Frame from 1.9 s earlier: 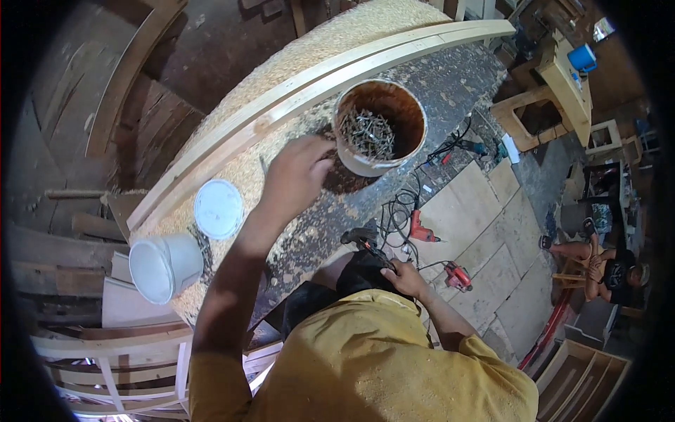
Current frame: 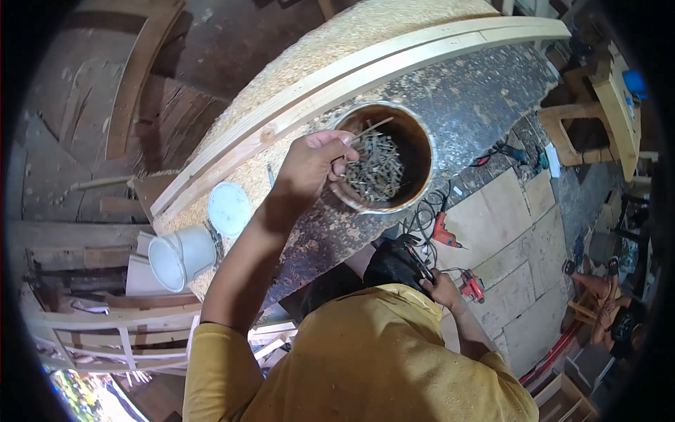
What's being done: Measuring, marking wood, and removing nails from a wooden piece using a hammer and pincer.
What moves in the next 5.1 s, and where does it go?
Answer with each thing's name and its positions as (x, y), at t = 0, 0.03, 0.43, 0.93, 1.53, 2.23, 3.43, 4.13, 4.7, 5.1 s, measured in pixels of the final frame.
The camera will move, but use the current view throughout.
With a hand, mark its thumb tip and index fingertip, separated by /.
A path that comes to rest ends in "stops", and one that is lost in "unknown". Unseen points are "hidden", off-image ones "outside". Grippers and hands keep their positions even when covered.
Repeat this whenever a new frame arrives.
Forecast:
claw hammer: (418, 263) (417, 264) (374, 268) (258, 285) (273, 277) (268, 281) (259, 263) (259, 265) (194, 260) (225, 256)
long metal nail: (371, 128) (361, 131) (236, 273) (255, 273) (253, 276) (258, 271) (252, 287) (258, 269) stops
left hand: (346, 139)/(352, 147) (337, 144)/(344, 152) (238, 275)/(239, 274) (254, 274)/(253, 273) (254, 278)/(257, 278) (257, 275)/(257, 276) (254, 288)/(261, 283) (257, 277)/(259, 276) (253, 279)/(259, 279) (256, 274)/(261, 276)
right hand: (422, 283)/(429, 279) (421, 284)/(429, 280) (379, 292)/(387, 290) (263, 306)/(275, 299) (285, 289)/(297, 283) (276, 290)/(288, 284) (268, 283)/(276, 286) (271, 280)/(282, 276) (227, 296)/(243, 293) (250, 289)/(262, 283)

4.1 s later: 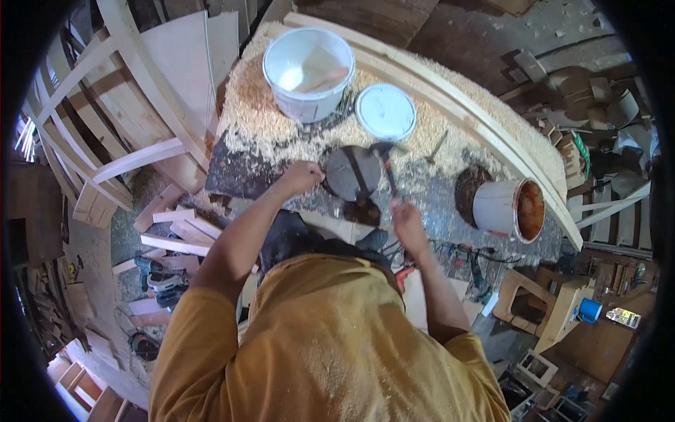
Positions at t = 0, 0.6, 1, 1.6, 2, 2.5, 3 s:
claw hammer: (390, 177) (474, 132) (420, 145) (420, 224) (428, 256) (433, 252) (433, 252)
left hand: (319, 179)/(316, 179) (315, 176)/(313, 182) (316, 174)/(311, 181) (331, 126)/(325, 125) (509, 186)/(517, 180) (497, 213)/(497, 207) (508, 204)/(508, 201)
right hand: (392, 200)/(394, 205) (440, 181)/(426, 191) (407, 191)/(405, 196) (411, 247)/(410, 254) (425, 276)/(423, 277) (434, 272)/(429, 269) (436, 272)/(431, 270)

